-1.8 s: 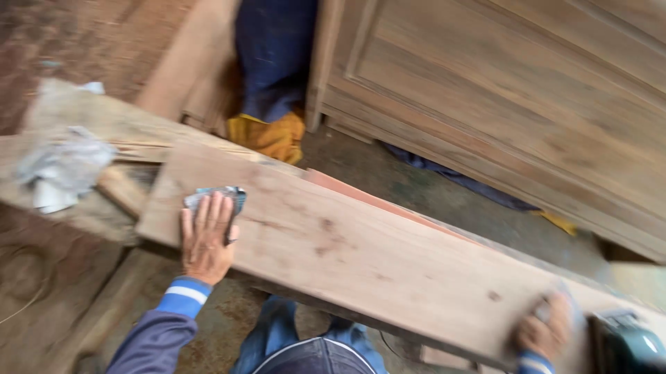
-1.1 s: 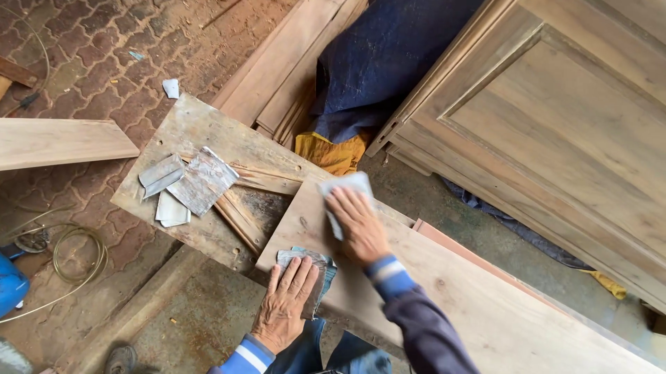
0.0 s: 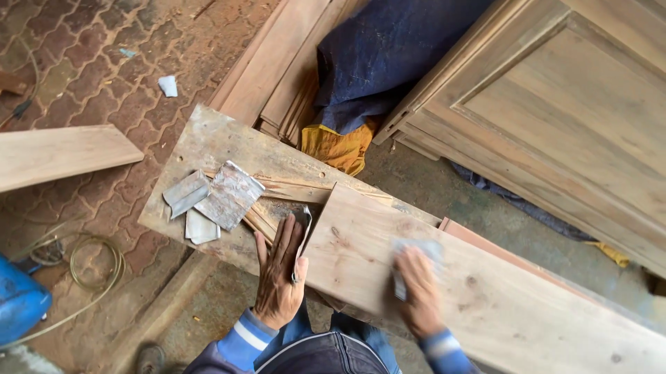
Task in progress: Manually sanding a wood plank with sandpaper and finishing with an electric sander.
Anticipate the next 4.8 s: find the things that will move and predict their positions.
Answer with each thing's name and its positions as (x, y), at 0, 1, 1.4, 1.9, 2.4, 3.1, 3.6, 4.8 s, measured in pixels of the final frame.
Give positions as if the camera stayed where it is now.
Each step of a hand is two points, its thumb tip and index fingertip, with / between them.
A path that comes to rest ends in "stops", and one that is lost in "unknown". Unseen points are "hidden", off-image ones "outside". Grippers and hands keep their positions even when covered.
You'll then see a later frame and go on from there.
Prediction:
worn blue-edged folded sandpaper: (302, 241) (280, 229) (324, 212) (355, 188) (355, 189) (354, 188) (353, 191) (345, 185)
pale gray folded sandpaper: (416, 264) (439, 299) (332, 261) (359, 264) (362, 265) (452, 310) (382, 272) (391, 274)
left hand: (304, 259)/(299, 225) (283, 249)/(285, 216) (319, 224)/(322, 192) (344, 213)/(370, 182) (348, 216)/(371, 180) (347, 217)/(370, 180) (341, 212)/(364, 181) (338, 211)/(355, 175)
right hand: (406, 291)/(397, 253) (408, 317)/(419, 281) (339, 286)/(331, 248) (350, 290)/(356, 253) (359, 288)/(364, 250) (433, 318)/(429, 292) (388, 295)/(363, 267) (398, 295)/(370, 276)

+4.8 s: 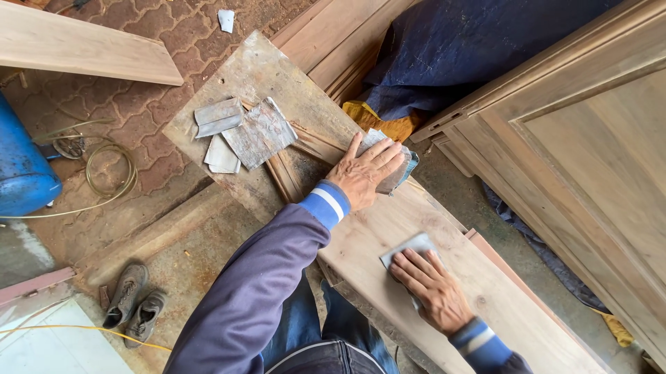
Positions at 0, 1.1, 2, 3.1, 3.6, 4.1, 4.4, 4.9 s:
worn blue-edged folded sandpaper: (387, 161) (390, 163) (391, 170) (399, 213) (397, 204) (382, 211) (369, 219) (365, 223)
pale gray folded sandpaper: (411, 263) (370, 274) (369, 284) (460, 364) outside (441, 300) (583, 357) (588, 337)
left hand: (372, 186)/(400, 153) (375, 186)/(403, 154) (387, 198)/(413, 163) (387, 237)/(415, 216) (380, 229)/(410, 209) (368, 236)/(396, 215) (359, 242)/(386, 218) (352, 243)/(384, 219)
right hand: (412, 285)/(390, 259) (356, 307)/(343, 279) (354, 313)/(350, 286) (439, 351)/(454, 345) (483, 368)/(502, 370) (431, 312)/(457, 293) (553, 342)/(573, 338) (554, 327)/(575, 315)

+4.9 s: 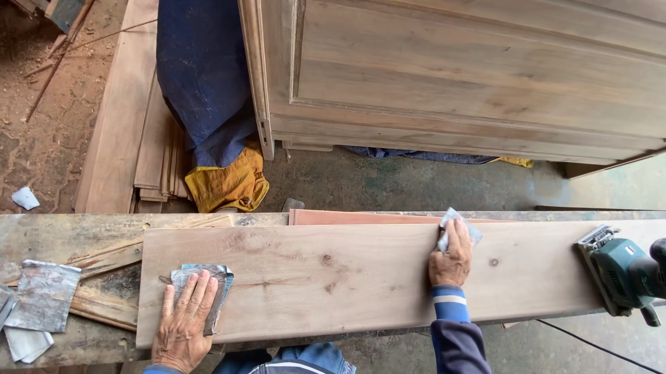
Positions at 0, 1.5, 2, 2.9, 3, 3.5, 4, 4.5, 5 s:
worn blue-edged folded sandpaper: (203, 294) (240, 321) (234, 321) (219, 270) (158, 298) (56, 366) outside outside outside
pale gray folded sandpaper: (458, 231) (183, 257) (226, 241) (370, 263) (311, 261) (273, 260) (231, 274) (294, 267) (220, 274)
left hand: (211, 317)/(214, 279) (234, 352)/(244, 311) (234, 351)/(242, 312) (225, 289)/(220, 263) (188, 300)/(167, 280) (65, 370)/(87, 360) outside outside outside
right hand: (434, 242)/(438, 221) (199, 278)/(171, 268) (238, 262)/(201, 249) (353, 280)/(355, 260) (299, 285)/(297, 260) (282, 283)/(251, 263) (236, 308)/(222, 267) (252, 241)/(262, 227) (201, 269)/(225, 261)

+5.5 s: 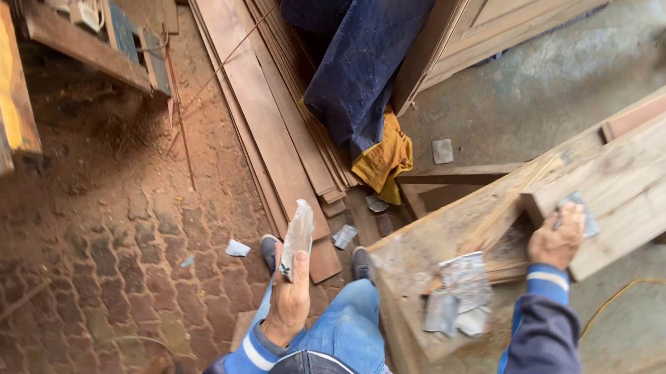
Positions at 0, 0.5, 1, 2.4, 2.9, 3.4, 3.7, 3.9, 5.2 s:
worn blue-edged folded sandpaper: (298, 238) (207, 182) (305, 119) (543, 3) outside outside outside outside (622, 134)
pale gray folded sandpaper: (575, 217) (554, 205) (586, 179) (541, 160) (608, 94) (535, 164) (577, 136) (630, 82) (510, 208)
left hand: (300, 254)/(299, 236) (206, 193)/(199, 199) (312, 127)/(295, 125) (538, 12)/outside outside outside outside outside (603, 107)/(628, 146)
right hand: (554, 212)/(567, 201) (532, 195)/(546, 189) (565, 174)/(576, 165) (531, 159)/(541, 147) (590, 96)/(610, 80) (528, 154)/(542, 153) (563, 122)/(577, 123) (615, 78)/(637, 69) (515, 195)/(512, 213)

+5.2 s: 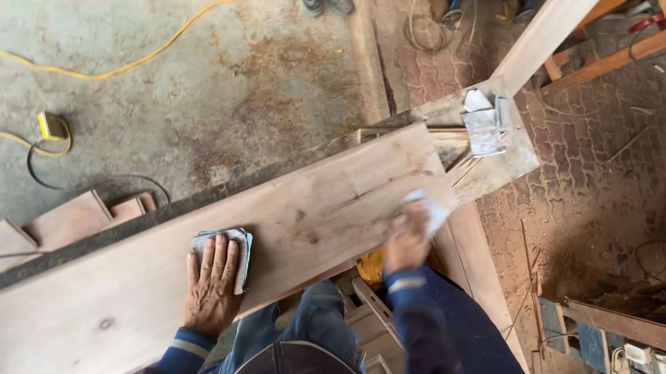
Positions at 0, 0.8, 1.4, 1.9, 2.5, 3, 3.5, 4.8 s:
worn blue-edged folded sandpaper: (224, 258) (230, 254) (449, 192) (443, 195) (458, 200) (464, 206) (460, 184) (265, 239)
pale gray folded sandpaper: (425, 214) (442, 205) (493, 234) (498, 245) (488, 265) (489, 266) (488, 274) (397, 208)
left hand: (238, 293)/(226, 242) (244, 288)/(243, 238) (436, 216)/(454, 191) (439, 226)/(454, 190) (435, 218)/(465, 197) (449, 224)/(471, 205) (450, 211)/(467, 186) (248, 271)/(279, 236)
right hand: (411, 223)/(414, 208) (420, 214)/(424, 201) (485, 237)/(488, 228) (505, 245)/(500, 239) (496, 268)/(480, 274) (498, 271)/(480, 281) (499, 278)/(484, 278) (391, 217)/(396, 199)

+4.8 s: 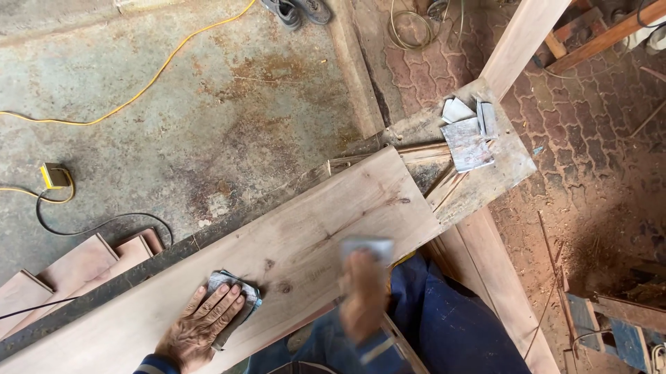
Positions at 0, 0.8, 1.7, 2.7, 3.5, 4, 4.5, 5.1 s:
worn blue-edged folded sandpaper: (233, 301) (232, 305) (136, 355) (116, 362) (139, 351) (341, 267) (412, 244) (422, 246)
pale gray folded sandpaper: (366, 260) (427, 226) (370, 201) (204, 323) (378, 231) (453, 244) (486, 270) (500, 296)
left hand: (218, 336)/(245, 299) (218, 334)/(245, 297) (159, 370)/(146, 334) outside/(119, 346) (164, 363)/(147, 330) (337, 295)/(350, 260) (398, 267)/(419, 245) (403, 270)/(429, 247)
right hand: (360, 270)/(364, 251) (399, 236)/(407, 227) (346, 224)/(348, 206) (213, 326)/(192, 316) (362, 248)/(364, 232) (460, 255)/(475, 261) (497, 282)/(487, 287) (513, 303)/(500, 301)

